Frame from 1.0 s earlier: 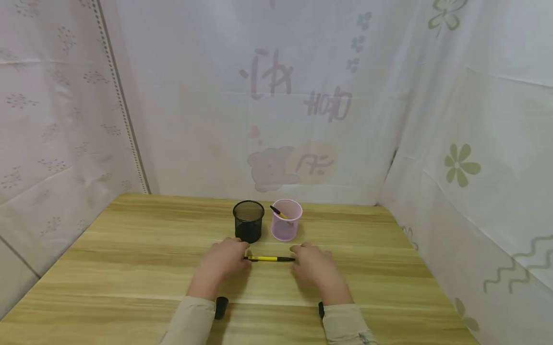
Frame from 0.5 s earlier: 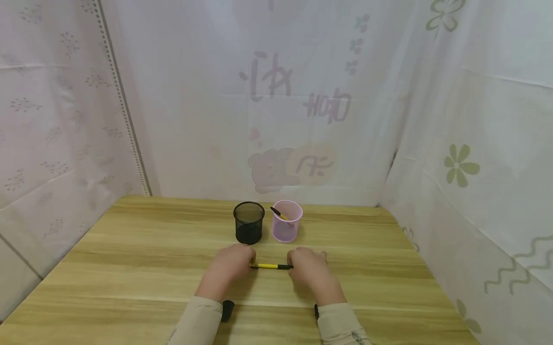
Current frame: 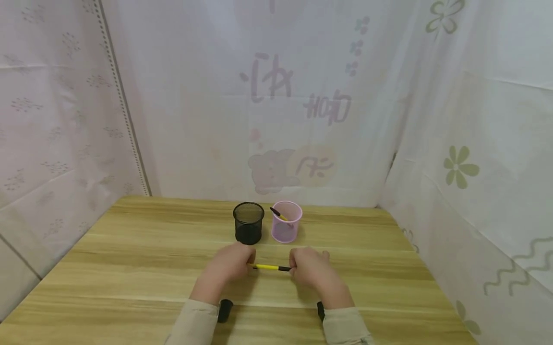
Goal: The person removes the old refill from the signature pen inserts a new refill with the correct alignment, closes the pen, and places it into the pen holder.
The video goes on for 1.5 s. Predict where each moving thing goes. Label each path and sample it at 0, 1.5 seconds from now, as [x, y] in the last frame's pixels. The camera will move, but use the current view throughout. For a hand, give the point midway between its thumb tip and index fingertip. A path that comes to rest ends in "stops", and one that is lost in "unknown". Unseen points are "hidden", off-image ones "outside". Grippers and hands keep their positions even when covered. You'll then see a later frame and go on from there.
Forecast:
yellow pen barrel: [264, 267] [261, 228]
black pen grip tip: [285, 269] [284, 228]
left hand: [259, 267] [261, 231]
right hand: [302, 271] [298, 228]

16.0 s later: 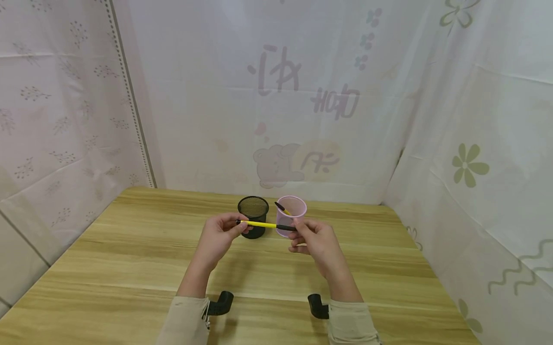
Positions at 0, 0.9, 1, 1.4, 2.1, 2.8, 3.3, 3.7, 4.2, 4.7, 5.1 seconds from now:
yellow pen barrel: [258, 224] [258, 224] [258, 224] [258, 223] [252, 222] [247, 219] [241, 217] stops
left hand: [258, 224] [258, 224] [258, 223] [257, 223] [253, 222] [246, 219] [241, 218] stops

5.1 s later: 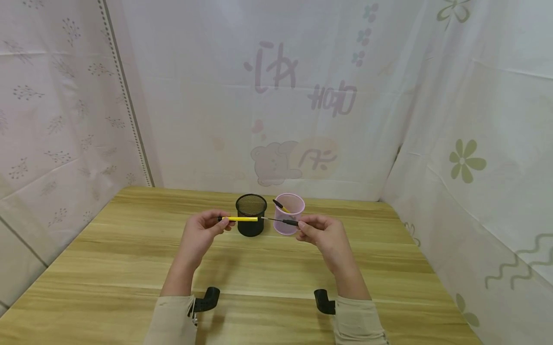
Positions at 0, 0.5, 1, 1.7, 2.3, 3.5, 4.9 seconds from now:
yellow pen barrel: [239, 219] [237, 219] [238, 224] [238, 248] [237, 254] [239, 260] [239, 260]
left hand: [240, 219] [238, 221] [238, 225] [239, 245] [238, 251] [239, 256] [242, 243]

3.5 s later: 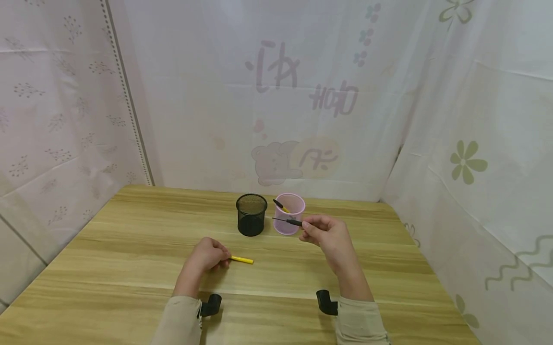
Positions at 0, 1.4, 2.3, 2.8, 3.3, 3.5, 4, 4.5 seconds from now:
left hand: [239, 255] [242, 243] [273, 223] [272, 225] [267, 222] stops

